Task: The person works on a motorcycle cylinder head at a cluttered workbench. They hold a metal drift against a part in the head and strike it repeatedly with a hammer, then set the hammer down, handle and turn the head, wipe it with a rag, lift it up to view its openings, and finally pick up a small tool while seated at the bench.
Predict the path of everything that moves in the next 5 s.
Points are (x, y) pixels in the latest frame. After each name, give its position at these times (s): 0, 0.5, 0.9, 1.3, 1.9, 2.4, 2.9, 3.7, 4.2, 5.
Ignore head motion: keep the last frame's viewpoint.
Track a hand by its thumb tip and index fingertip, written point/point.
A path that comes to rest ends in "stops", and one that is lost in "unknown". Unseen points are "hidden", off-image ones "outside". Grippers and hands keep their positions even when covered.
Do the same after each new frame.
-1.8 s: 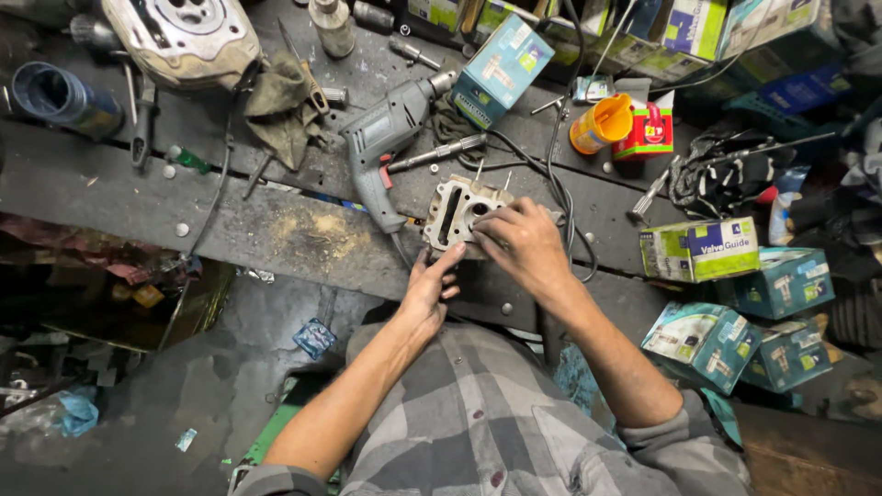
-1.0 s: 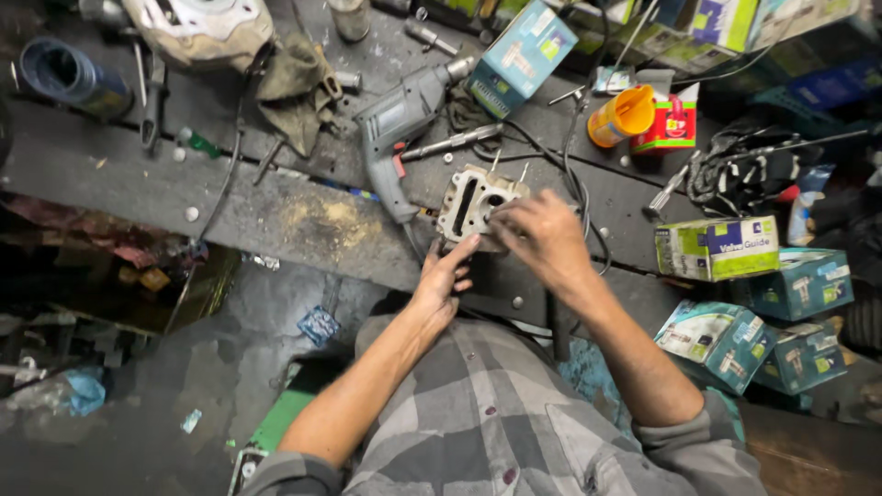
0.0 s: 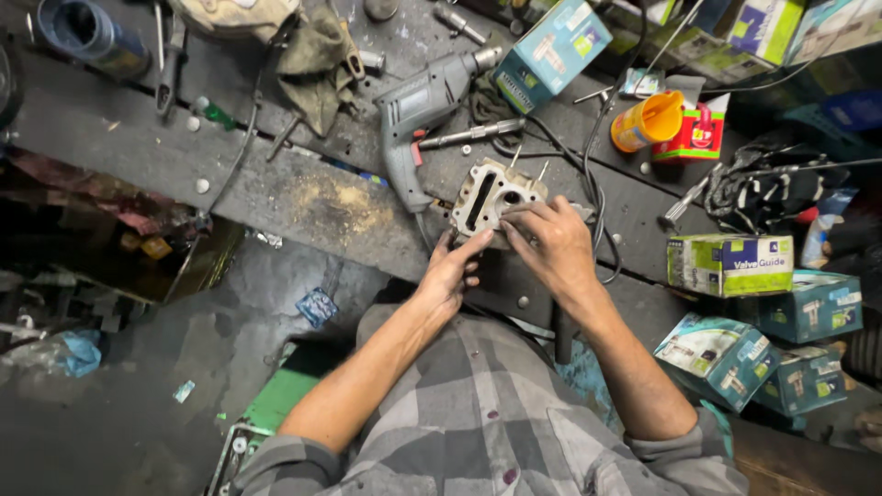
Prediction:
olive-green rag: (317, 69) (317, 69) (317, 69) (317, 69) (317, 69) (341, 65) (400, 325) (405, 273) (429, 277) (452, 269)
small engine valve: hidden hidden hidden (516, 213) (504, 232) (492, 251) (453, 256) (378, 266) (458, 289) hidden
left hand: (489, 236)/(473, 224) (487, 236)/(473, 224) (486, 237)/(466, 224) (489, 236)/(469, 220) (421, 221)/(412, 200) (330, 74)/(321, 62) (387, 240)/(398, 245) (401, 269)/(419, 259) (400, 242)/(425, 238) (445, 263)/(469, 259)
right hand: (509, 228)/(508, 217) (510, 230)/(510, 219) (511, 230)/(510, 219) (508, 220)/(516, 207) (691, 199)/(705, 180) (534, 280)/(521, 263) (455, 284)/(438, 279) (437, 307)/(423, 308) (487, 325)/(502, 314) (482, 282)/(475, 290)

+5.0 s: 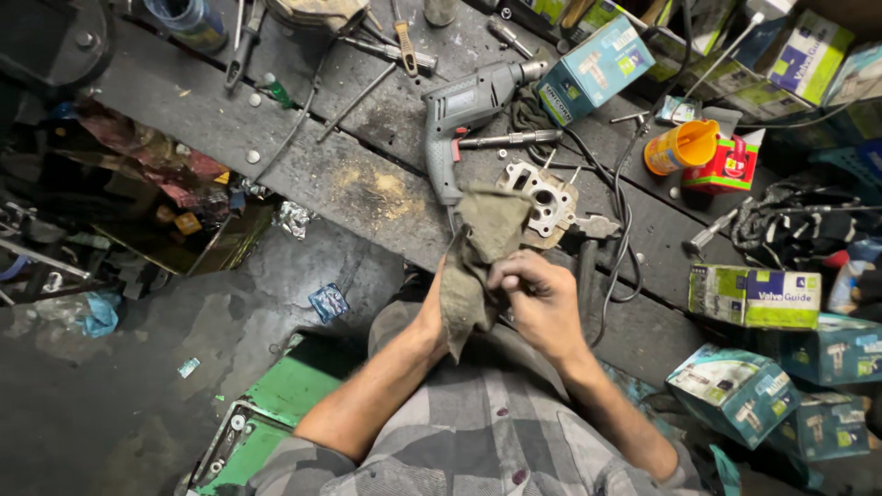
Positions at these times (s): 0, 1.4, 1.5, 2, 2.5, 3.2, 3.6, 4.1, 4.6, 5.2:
motorcycle cylinder head: (540, 201) (526, 217) (525, 215) (527, 209) (529, 207) (528, 205) (527, 206) (529, 206) (539, 206) (687, 184)
olive-green rag: (478, 259) (382, 29) stops
left hand: (472, 253)/(495, 253) (519, 259)/(500, 235) (521, 259)/(502, 233) (522, 256)/(503, 230) (523, 254)/(504, 227) (521, 249)/(499, 222) (521, 248)/(497, 219) (521, 249)/(495, 222) (486, 246)/(544, 151) (645, 183)/(658, 62)
right hand: (506, 274)/(499, 280) (538, 215)/(557, 212) (534, 222)/(551, 215) (529, 234)/(535, 219) (529, 236)/(534, 213) (535, 230)/(539, 210) (535, 231)/(537, 211) (535, 234)/(534, 216) (528, 254)/(581, 173) (818, 246)/(832, 127)

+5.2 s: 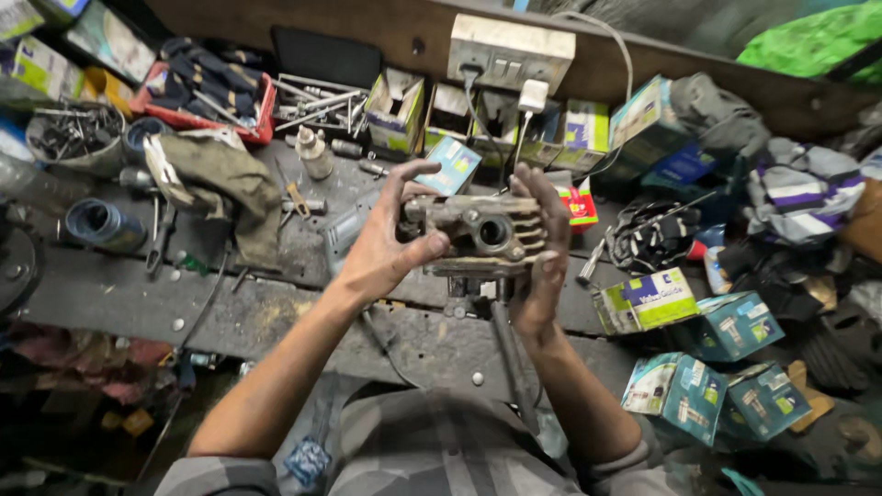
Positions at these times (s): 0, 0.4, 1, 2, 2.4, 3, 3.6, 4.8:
motorcycle cylinder head: (480, 237) (573, 176) hidden (816, 103) (846, 144) (856, 300) (676, 432) outside
left hand: (443, 246)/(431, 168) (541, 228)/(487, 29) unknown
right hand: (547, 251)/(537, 176) (706, 207)/(683, 94) unknown

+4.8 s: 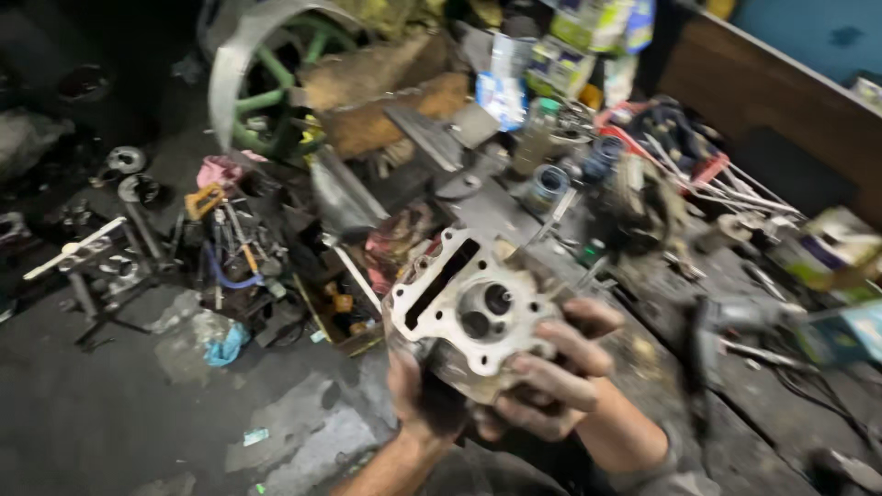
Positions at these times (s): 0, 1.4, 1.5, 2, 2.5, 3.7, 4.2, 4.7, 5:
motorcycle cylinder head: (471, 314) (404, 179) (403, 178) (399, 173) (401, 181) (407, 198) stops
steel vise handle: hidden (363, 283) (363, 283) (363, 283) (363, 283) (363, 283) (328, 254) (301, 199) (328, 239)
left hand: (431, 330)/(425, 281) (402, 114)/(397, 116) (402, 111)/(394, 114) (415, 103)/(405, 106) (418, 122)/(401, 118) (362, 310)/(371, 297) (373, 250)/(346, 239) (273, 146)/(300, 153) (377, 317)/(367, 320)
right hand: (479, 429)/(509, 401) (379, 259)/(413, 213) (380, 257)/(417, 212) (381, 245)/(405, 202) (385, 241)/(404, 206) (432, 220)/(421, 235) (431, 214)/(419, 226) (429, 211)/(417, 220) (430, 217)/(420, 230)

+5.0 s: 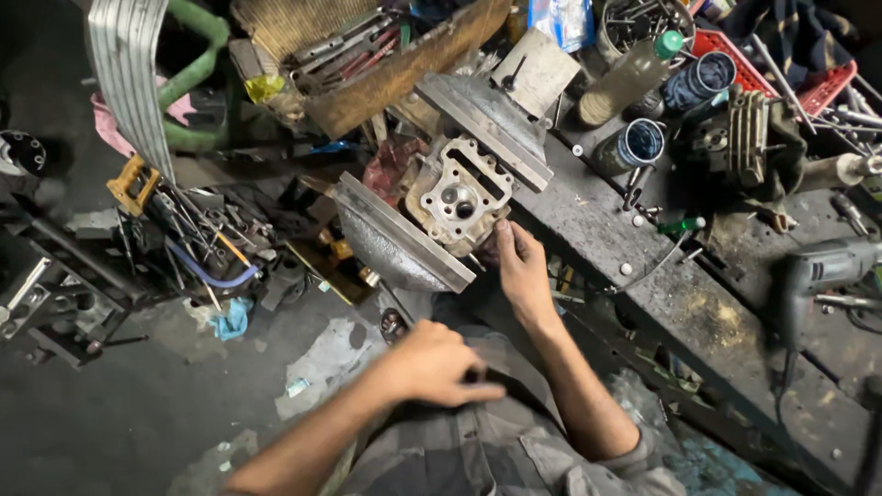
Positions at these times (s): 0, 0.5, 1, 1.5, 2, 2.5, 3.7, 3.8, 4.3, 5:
steel vise handle: (394, 304) (369, 282) (352, 272) (328, 257) (344, 265) hidden hidden hidden (385, 283) (385, 283)
left hand: (486, 392)/(461, 378) (392, 217)/(415, 236) (300, 196)/(333, 169) (230, 244)/(255, 263) (315, 216)/(311, 243) (406, 154)/(387, 137) (453, 174)/(419, 149) (452, 175)/(412, 132) (402, 138)/(381, 128) (387, 146)/(363, 141)
right hand: (502, 224)/(486, 237) (499, 227)/(489, 246) (499, 238)/(498, 268) (495, 227)/(494, 259) (497, 219)/(488, 247) (496, 224)/(492, 251) (474, 214)/(459, 176) (706, 234)/(759, 184) (580, 211)/(582, 205) (563, 286)/(579, 265)

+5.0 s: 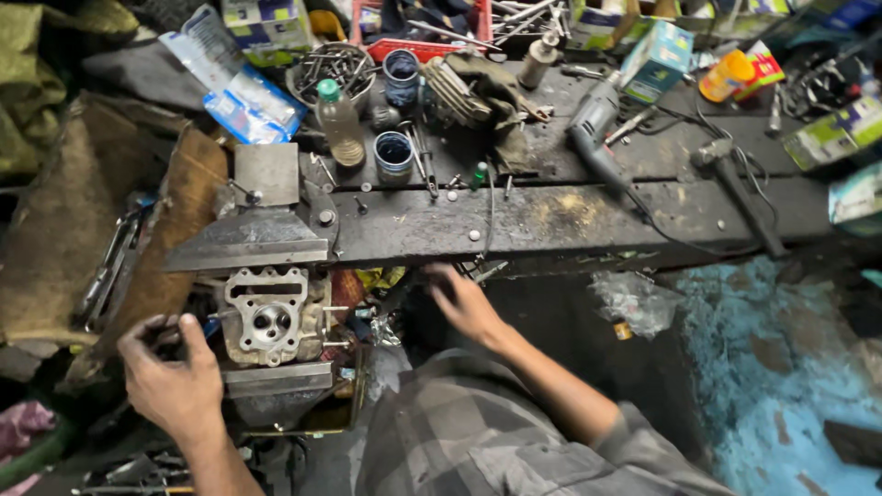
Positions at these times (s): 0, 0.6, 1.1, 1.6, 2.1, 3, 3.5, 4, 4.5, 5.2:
olive-green rag: (499, 110) (499, 110) (543, 115) (552, 180) (578, 199) (578, 199) hidden hidden hidden (592, 162)
long thin metal rod tool: hidden hidden hidden hidden hidden (511, 249) (405, 403) (360, 462) (398, 450) (515, 284)
short metal rod tool: hidden hidden hidden hidden hidden (555, 192) (429, 369) (395, 425) hidden hidden
left hand: (188, 320)/(164, 334) (341, 406)/(324, 414) (508, 219)/(507, 203) (571, 172)/(556, 174) (569, 175)/(549, 165) (473, 217)/(491, 208) (411, 415)/(426, 395) (413, 433)/(391, 429) (408, 443)/(417, 427) (530, 275)/(537, 293)
right hand: (431, 290)/(427, 265) (500, 168)/(509, 143) (574, 119)/(569, 103) (611, 75)/(599, 59) (533, 29)/(520, 4) (556, 168)/(532, 174) (455, 348)/(435, 350) (416, 438)/(360, 421) (505, 320)/(475, 312) (599, 180)/(597, 156)

